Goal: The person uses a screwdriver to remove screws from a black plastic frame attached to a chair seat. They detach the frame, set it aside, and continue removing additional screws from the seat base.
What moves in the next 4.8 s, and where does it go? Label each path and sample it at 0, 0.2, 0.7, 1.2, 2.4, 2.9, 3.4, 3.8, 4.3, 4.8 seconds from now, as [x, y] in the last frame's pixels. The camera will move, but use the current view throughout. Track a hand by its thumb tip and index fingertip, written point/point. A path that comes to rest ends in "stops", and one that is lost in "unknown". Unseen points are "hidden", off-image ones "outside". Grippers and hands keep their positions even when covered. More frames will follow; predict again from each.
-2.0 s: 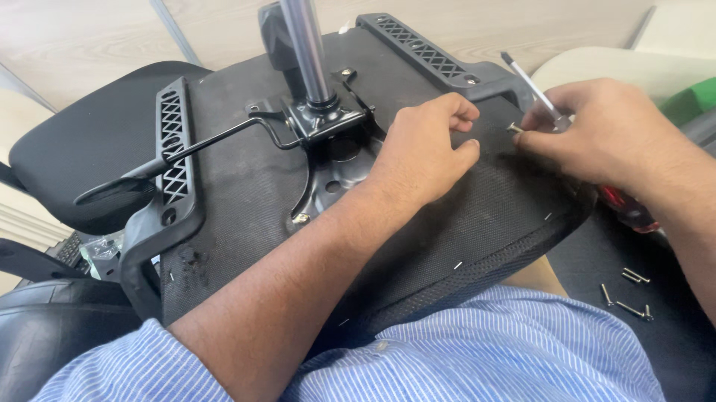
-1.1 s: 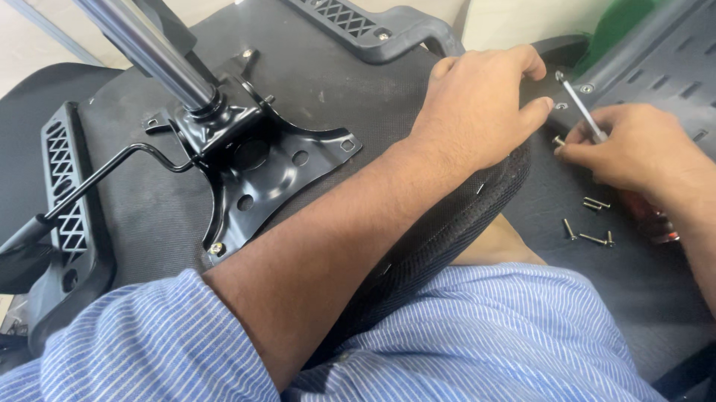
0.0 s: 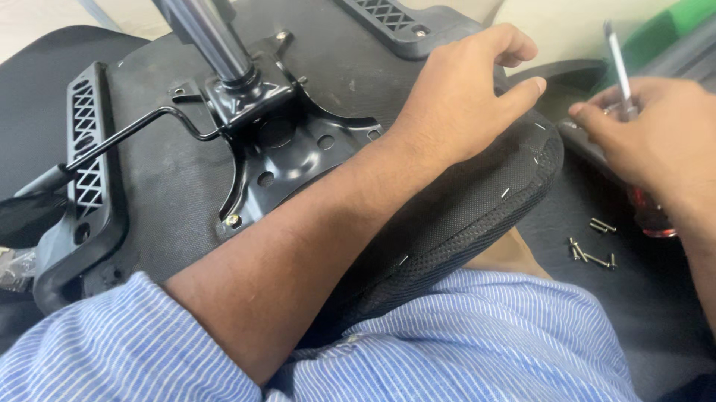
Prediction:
red and black screwdriver: [629, 112] [580, 38] [314, 103] [220, 181] [211, 173] [208, 175] [159, 208] [145, 222] [140, 216] [146, 114]
black plastic armrest frame: [85, 212] [85, 212] [85, 212] [39, 185] [23, 196] [33, 227] [14, 260] outside outside outside
left hand: [538, 83]/[526, 51] [474, 37]/[449, 28] [199, 32]/[234, 56] [6, 194]/outside [9, 222]/[6, 219] [33, 264]/[5, 259] [28, 302]/outside outside outside outside
right hand: [578, 115]/[601, 114] [513, 52]/[540, 42] [296, 153]/[317, 138] [212, 210]/[215, 181] [208, 199]/[222, 177] [207, 200]/[218, 177] [153, 232]/[165, 208] [140, 248]/[151, 222] [140, 241]/[152, 218] [75, 131]/[128, 129]

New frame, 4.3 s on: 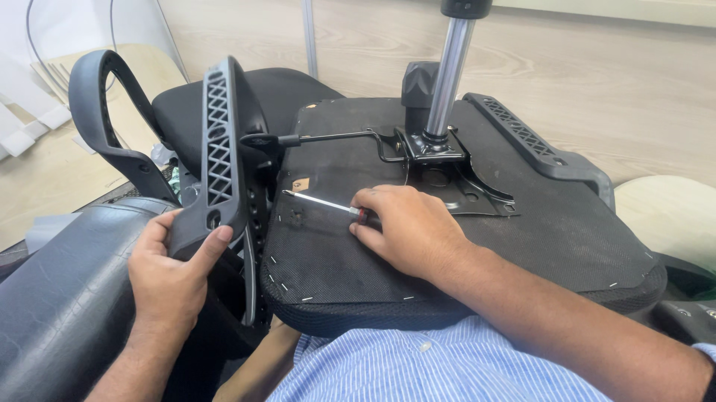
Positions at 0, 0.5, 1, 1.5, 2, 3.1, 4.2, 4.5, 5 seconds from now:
red and black screwdriver: [362, 213] [424, 162] [435, 150] [420, 151] [531, 147] [650, 237] [665, 212] [662, 212] [655, 212]
black plastic armrest frame: [224, 195] [269, 140] [322, 158] [287, 145] [290, 160] [395, 152] [403, 115] [412, 115] [409, 116]
left hand: [224, 230]/[197, 213] [297, 219]/[244, 162] [333, 290]/[306, 220] [293, 284]/[283, 204] [220, 333]/[237, 263] [312, 309]/[205, 174] [232, 95]/[257, 102] [219, 90]/[263, 98] [271, 134]/[271, 102]
right hand: [357, 228]/[363, 218] [389, 154]/[401, 163] [403, 108]/[407, 132] [390, 114]/[403, 122] [543, 73]/[486, 100] [666, 170]/[604, 169] [618, 215]/[599, 198] stops

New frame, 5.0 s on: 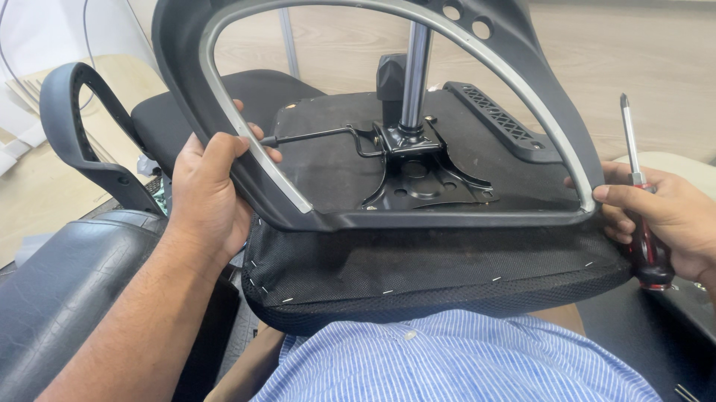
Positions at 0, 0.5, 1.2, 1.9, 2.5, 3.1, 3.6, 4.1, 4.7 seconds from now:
red and black screwdriver: [639, 190] [658, 185] [614, 163] [606, 176] [636, 100] [679, 151] [432, 174] [447, 170] [418, 224]
black plastic armrest frame: [380, 112] [374, 91] [365, 189] [385, 187] [417, 204] [444, 168] [456, 205] [456, 226] [469, 211]
left hand: [241, 139]/[242, 108] [254, 115]/[232, 112] [279, 141]/[254, 108] [297, 153]/[267, 110] [251, 129]/[303, 173] [312, 114]/[325, 130] [330, 162]/[347, 177] [342, 183]/[350, 194] [342, 163]/[357, 163]
right hand: [599, 196]/[581, 184] [609, 189]/[596, 158] [569, 147]/[571, 149] [581, 142]/[574, 160] [592, 96]/[592, 112] [637, 64]/[631, 72] [449, 194]/[446, 163] [474, 182]/[478, 159] [433, 221]/[436, 193]

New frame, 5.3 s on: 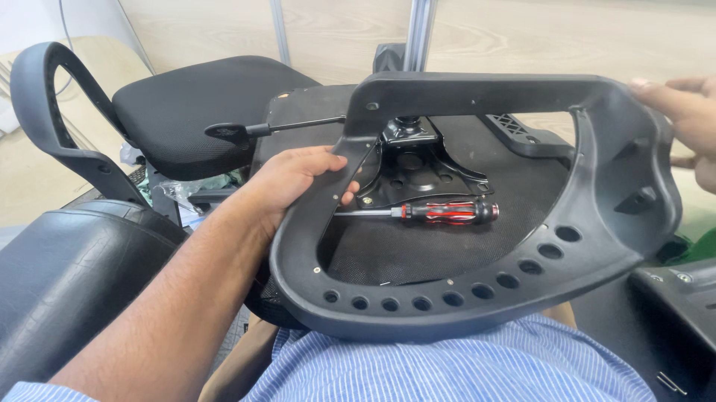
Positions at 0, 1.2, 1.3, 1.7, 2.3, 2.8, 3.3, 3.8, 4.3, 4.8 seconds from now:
black plastic armrest frame: [470, 207] [510, 181] [520, 177] [595, 169] [671, 220] outside [704, 251] outside outside outside
left hand: [341, 160]/[354, 164] [358, 154]/[370, 165] [355, 157]/[372, 157] [426, 144]/[444, 141] [516, 157]/[535, 145] [577, 168]/[595, 159] [604, 170]/[617, 163] outside outside outside/[702, 277]
right hand: [637, 79]/[666, 87] [702, 146]/[617, 149] outside/[628, 153] outside outside outside [612, 314]/[648, 260] [627, 285]/[681, 243] [689, 343]/outside [695, 400]/outside

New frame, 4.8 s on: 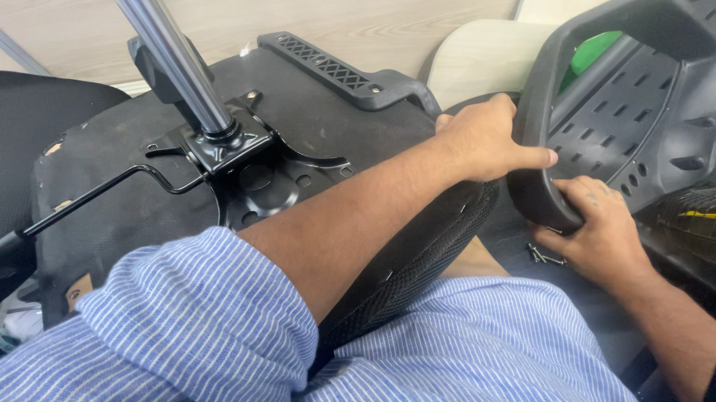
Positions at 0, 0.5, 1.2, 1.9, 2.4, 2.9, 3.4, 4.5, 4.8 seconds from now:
black plastic armrest frame: [610, 112] [592, 130] [560, 172] [549, 193] [544, 192] [535, 216] [535, 216] hidden hidden
left hand: [549, 162]/[511, 127] [548, 201]/[507, 179] [538, 183]/[510, 171] [536, 167]/[517, 156] [534, 159]/[515, 148] [493, 117]/[474, 104] [360, 130]/[345, 102] [343, 148]/[326, 132] [304, 107]/[303, 109]
right hand: [538, 230]/[550, 188] [512, 225]/[544, 193] [528, 281]/[526, 261] [559, 293]/[577, 284] [529, 283]/[539, 235] [491, 112]/[490, 119] [400, 120]/[409, 99] [452, 186]/[450, 179] [440, 62]/[441, 64]

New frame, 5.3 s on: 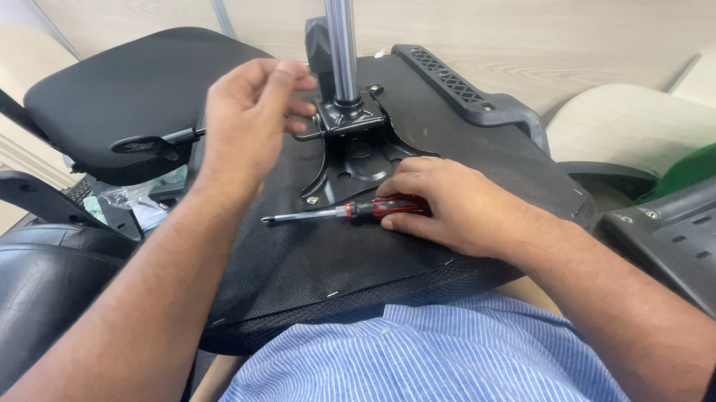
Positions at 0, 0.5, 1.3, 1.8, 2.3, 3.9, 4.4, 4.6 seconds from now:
red and black screwdriver: [358, 209] [443, 145] [358, 133] [275, 142] stops
black chair seat with metal post: [375, 184] [375, 184] [375, 184] [363, 168] [359, 161] [294, 152] [300, 150] [298, 155]
left hand: [291, 67]/[304, 75] [171, 160]/[183, 163] [292, 186]/[281, 176] [291, 177]/[259, 179] [302, 187]/[274, 151] [315, 270]/[266, 210] [325, 266]/[275, 212] [322, 269]/[271, 217]
right hand: [388, 226]/[379, 196] [442, 169]/[463, 149] [342, 153]/[372, 132] [300, 68]/[330, 45] [300, 28]/[313, 47] unknown

